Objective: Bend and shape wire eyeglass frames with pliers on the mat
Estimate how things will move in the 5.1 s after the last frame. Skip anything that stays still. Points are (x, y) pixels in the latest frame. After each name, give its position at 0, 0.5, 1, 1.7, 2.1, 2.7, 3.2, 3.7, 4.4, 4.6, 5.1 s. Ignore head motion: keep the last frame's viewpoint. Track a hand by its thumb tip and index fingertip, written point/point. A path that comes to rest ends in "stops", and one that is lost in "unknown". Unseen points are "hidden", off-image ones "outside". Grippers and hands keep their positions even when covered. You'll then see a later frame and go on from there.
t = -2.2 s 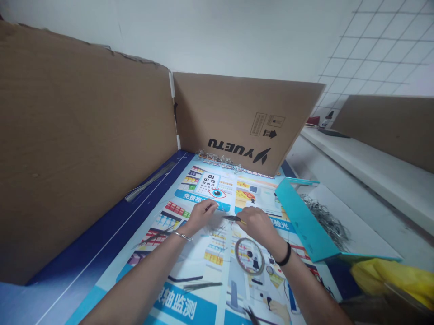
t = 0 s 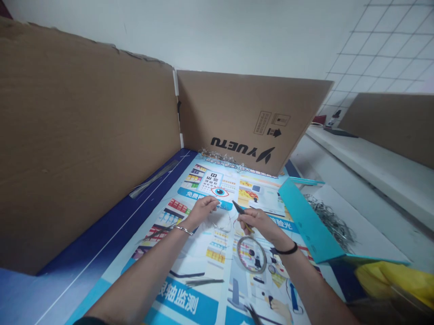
needle-nose pliers: (241, 211) (239, 215) (236, 215) (241, 213) (241, 211) (243, 213) (238, 220) stops
thin wire eyeglass frame: (225, 217) (225, 217) (222, 222) (220, 225) (221, 224) (227, 223) (220, 226) (219, 228) (220, 225) stops
left hand: (218, 202)/(218, 207) (221, 205)/(220, 210) (223, 209)/(224, 213) (225, 213)/(222, 218) (225, 212)/(223, 217) (219, 206)/(219, 212) (220, 207)/(220, 212) stops
right hand: (239, 217)/(242, 225) (237, 220)/(240, 226) (236, 219)/(240, 226) (238, 216)/(237, 216) (238, 214)/(238, 212) (245, 216)/(246, 215) (240, 222)/(242, 221) stops

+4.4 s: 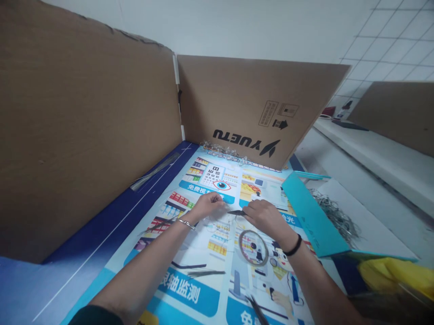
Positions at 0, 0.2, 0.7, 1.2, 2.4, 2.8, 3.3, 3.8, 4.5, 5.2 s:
needle-nose pliers: (241, 213) (240, 213) (240, 213) (241, 212) (237, 206) stops
left hand: (224, 204)/(221, 205) (222, 203)/(220, 204) (222, 203)/(220, 204) (226, 206)/(228, 205) (222, 201)/(225, 202) (223, 199)/(225, 197) (222, 199)/(221, 203) stops
right hand: (244, 215)/(247, 215) (244, 216)/(247, 215) (243, 216)/(245, 215) (244, 214)/(244, 212) (237, 208)/(239, 208) stops

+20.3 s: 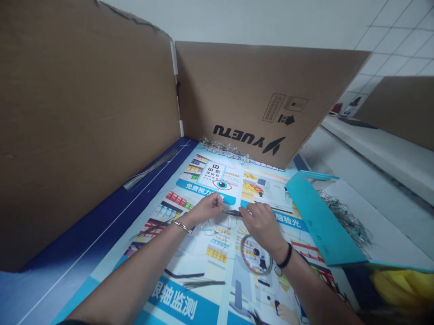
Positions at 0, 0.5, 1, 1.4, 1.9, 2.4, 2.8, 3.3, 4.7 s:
thin wire eyeglass frame: (220, 227) (219, 227) (220, 227) (219, 227) (219, 226) (219, 227) (221, 225) (230, 217) (230, 221)
right hand: (245, 214)/(241, 210) (245, 214)/(241, 211) (243, 214)/(241, 211) (243, 214)/(241, 213) (242, 216)/(239, 213) (242, 216)/(239, 213) (243, 216)/(241, 213) (250, 210)/(248, 207) (253, 211)/(253, 214)

